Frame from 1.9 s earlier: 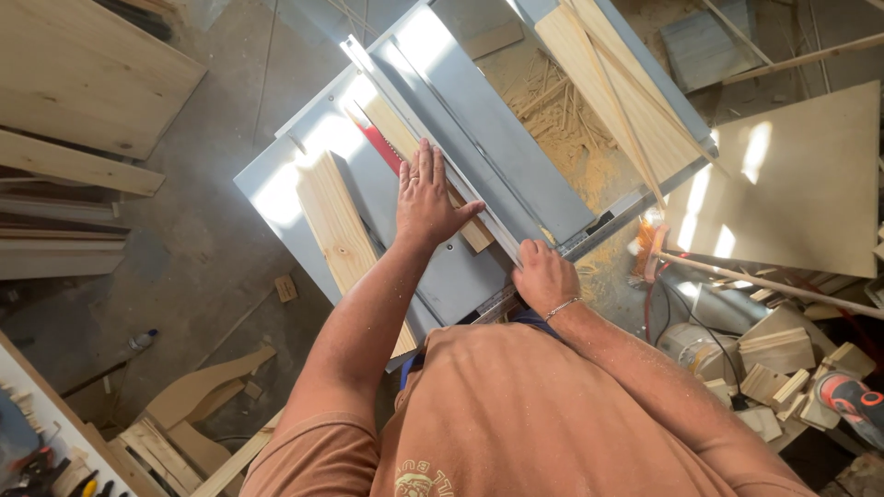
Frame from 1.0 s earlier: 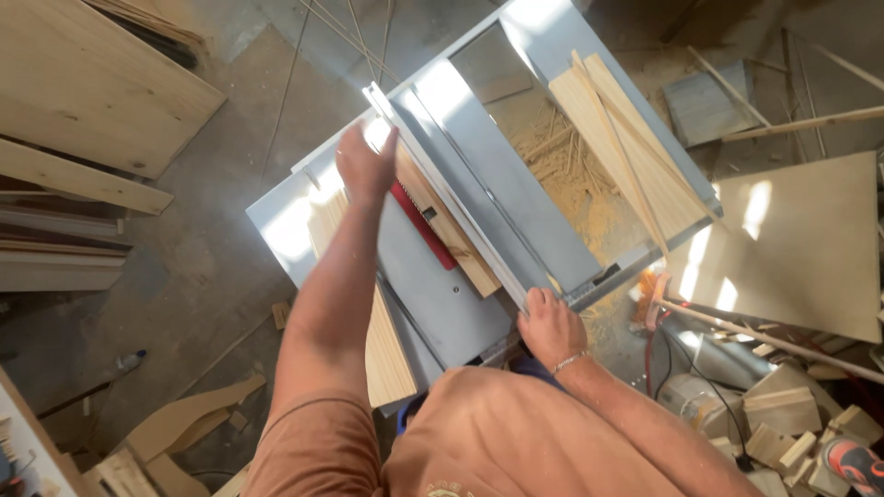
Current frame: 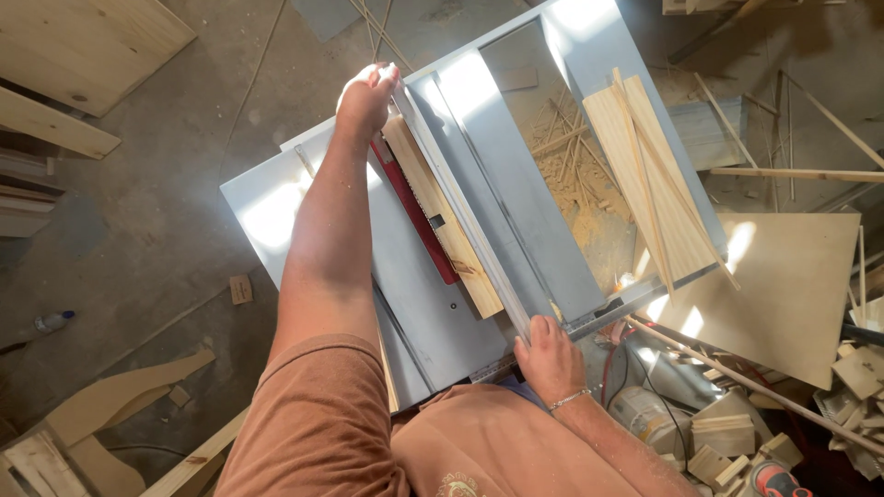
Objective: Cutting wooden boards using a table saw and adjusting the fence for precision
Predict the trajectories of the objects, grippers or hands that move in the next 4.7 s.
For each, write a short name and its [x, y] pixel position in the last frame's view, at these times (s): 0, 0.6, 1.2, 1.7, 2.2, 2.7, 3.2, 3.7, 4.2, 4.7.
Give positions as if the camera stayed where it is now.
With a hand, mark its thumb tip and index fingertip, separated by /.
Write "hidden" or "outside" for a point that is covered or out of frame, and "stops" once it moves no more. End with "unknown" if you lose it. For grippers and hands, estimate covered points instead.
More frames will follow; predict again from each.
narrow notched wooden strip: [442, 218] [433, 186] [437, 196] [438, 196] [449, 228] [498, 328] [519, 361] [428, 395] outside outside
metal rip fence: [459, 204] [460, 202] [470, 215] [468, 221] [481, 226] stops
left hand: [393, 73]/[390, 67] [513, 286]/[468, 209] [517, 289]/[471, 210] [520, 287]/[471, 209] [434, 142]/[389, 116] [404, 246]/[397, 245] [454, 449]/[453, 447] [487, 495]/[477, 460] outside outside
right hand: [520, 343]/[538, 340] [518, 343]/[536, 333] [598, 371]/[566, 390] [590, 343]/[554, 354] [607, 337]/[574, 341] [574, 385]/[556, 389] [565, 442]/[562, 436] [521, 486]/[515, 479] outside [359, 479]/[375, 461]

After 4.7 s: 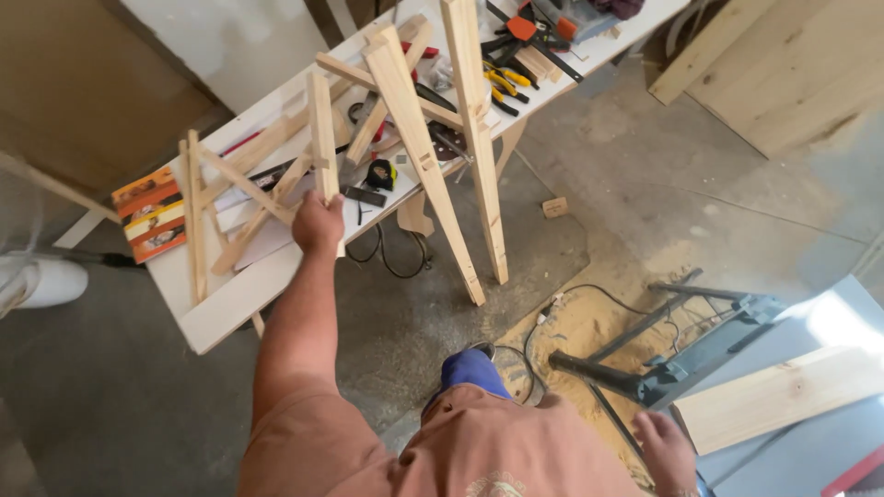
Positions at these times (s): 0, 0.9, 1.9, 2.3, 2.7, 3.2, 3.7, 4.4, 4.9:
wide pine board: [780, 395] [762, 411] outside outside outside outside outside outside outside
left hand: [339, 194]/[331, 204] [507, 319]/[504, 316] [615, 492]/[606, 467] [653, 438]/[637, 409] [660, 422]/[646, 411] [648, 403]/[632, 398] [603, 427]/[618, 399] [622, 434]/[619, 418] outside
right hand: [638, 415]/[634, 420] [676, 452]/[738, 486] outside outside outside outside outside outside outside

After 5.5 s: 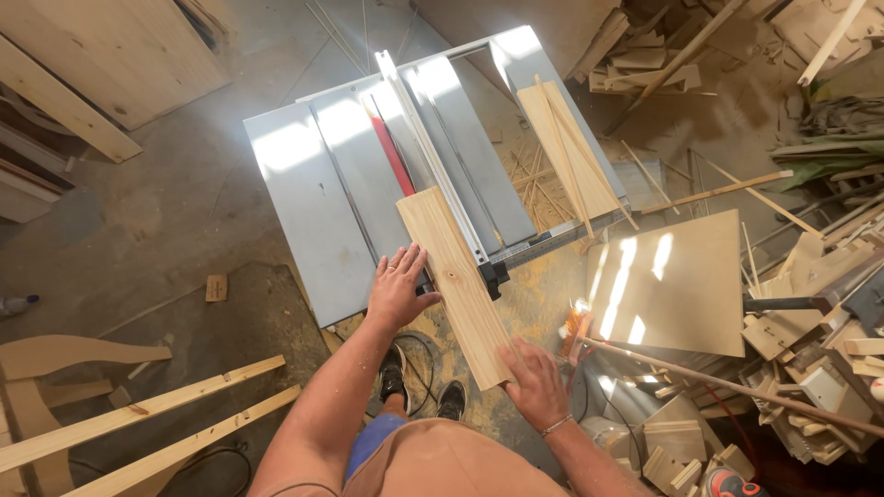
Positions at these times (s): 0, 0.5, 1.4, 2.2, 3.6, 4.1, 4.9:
wide pine board: [457, 286] [452, 280] [448, 268] [444, 254] [428, 235] [423, 227] [418, 216]
left hand: [441, 297]/[424, 249] [439, 286]/[420, 242] [438, 277]/[416, 233] [433, 263]/[412, 220] [421, 242]/[399, 202] [416, 234]/[395, 195] [412, 226]/[393, 191]
right hand: [508, 382]/[503, 345] [502, 375]/[487, 334] [497, 361]/[481, 319] [494, 346]/[477, 305] [480, 326]/[461, 284] [475, 318]/[457, 275] [467, 304]/[449, 262]

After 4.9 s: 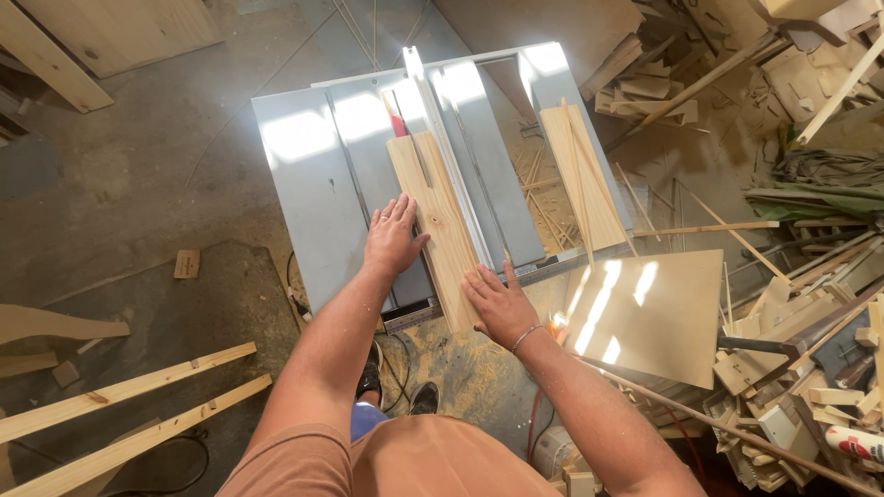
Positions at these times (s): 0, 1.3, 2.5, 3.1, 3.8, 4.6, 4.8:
wide pine board: [437, 232] [434, 219] [436, 205] [436, 200] [431, 195] [426, 185] [423, 182]
left hand: [428, 241]/[412, 202] [460, 325]/[441, 263] [461, 311]/[440, 249] [456, 305]/[438, 248] [453, 300]/[435, 243] [448, 290]/[429, 234] [446, 288]/[427, 231]
right hand: [477, 328]/[464, 283] [474, 315]/[462, 271] [481, 295]/[465, 256] [478, 294]/[462, 249] [474, 288]/[459, 244] [468, 278]/[453, 234] [468, 272]/[452, 232]

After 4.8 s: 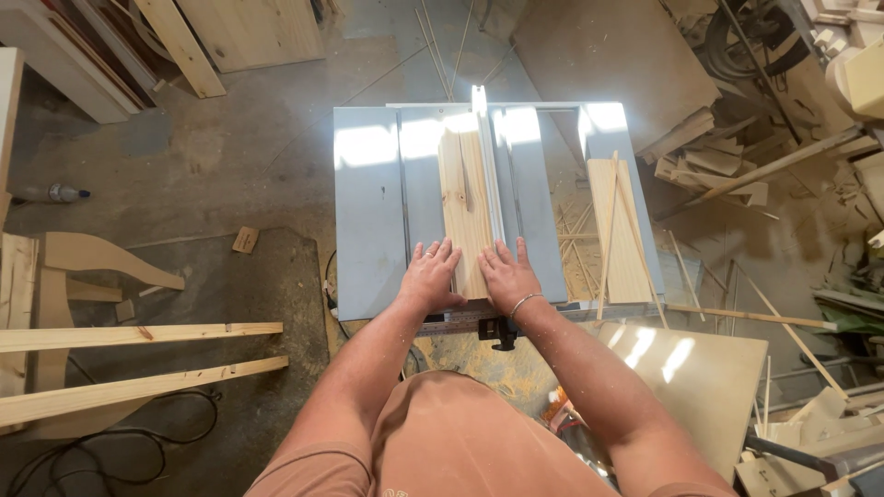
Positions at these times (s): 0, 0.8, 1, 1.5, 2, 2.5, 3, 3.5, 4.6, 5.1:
wide pine board: [466, 206] [462, 199] [461, 197] [460, 192] [461, 186] [461, 181] [460, 176] [460, 170] [459, 160] [459, 154]
left hand: [465, 307]/[459, 251] [461, 295]/[454, 241] [461, 293]/[454, 238] [460, 288]/[454, 233] [459, 281]/[453, 228] [459, 274]/[452, 221] [459, 271]/[452, 216] [459, 265]/[452, 212] [459, 254]/[451, 202] [458, 248]/[451, 196]
right hand: [490, 297]/[482, 257] [488, 290]/[480, 243] [488, 287]/[479, 241] [487, 281]/[479, 236] [487, 276]/[478, 231] [486, 269]/[478, 224] [485, 265]/[477, 220] [485, 259]/[478, 215] [485, 250]/[478, 205] [485, 244]/[477, 199]

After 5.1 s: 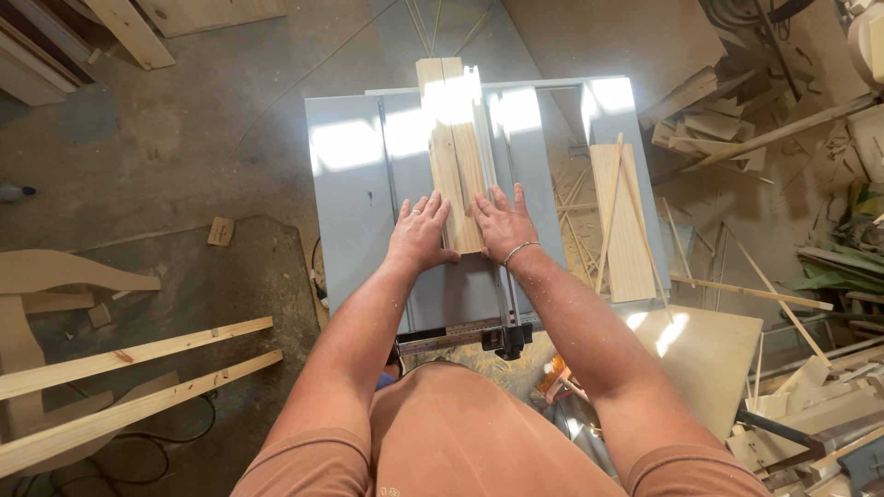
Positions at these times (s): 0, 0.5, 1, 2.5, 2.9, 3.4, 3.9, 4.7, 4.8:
wide pine board: [453, 156] [453, 150] [452, 147] [446, 129] [443, 123] [431, 111] [429, 87] [414, 65] [412, 72]
sawn pine strip: hidden hidden hidden hidden hidden [458, 113] [456, 96] [454, 59] [454, 58]
left hand: [457, 262]/[447, 203] [457, 258]/[445, 198] [456, 252]/[445, 194] [454, 235]/[443, 176] [452, 228]/[442, 171] [451, 215]/[439, 160] [441, 189]/[433, 142] [422, 161]/[408, 149] [412, 169]/[400, 155]
right hand: [485, 254]/[474, 204] [484, 249]/[474, 199] [484, 245]/[473, 196] [482, 228]/[471, 179] [481, 222]/[470, 173] [479, 214]/[467, 165] [476, 193]/[465, 145] [468, 152]/[467, 118] [469, 149]/[469, 117]

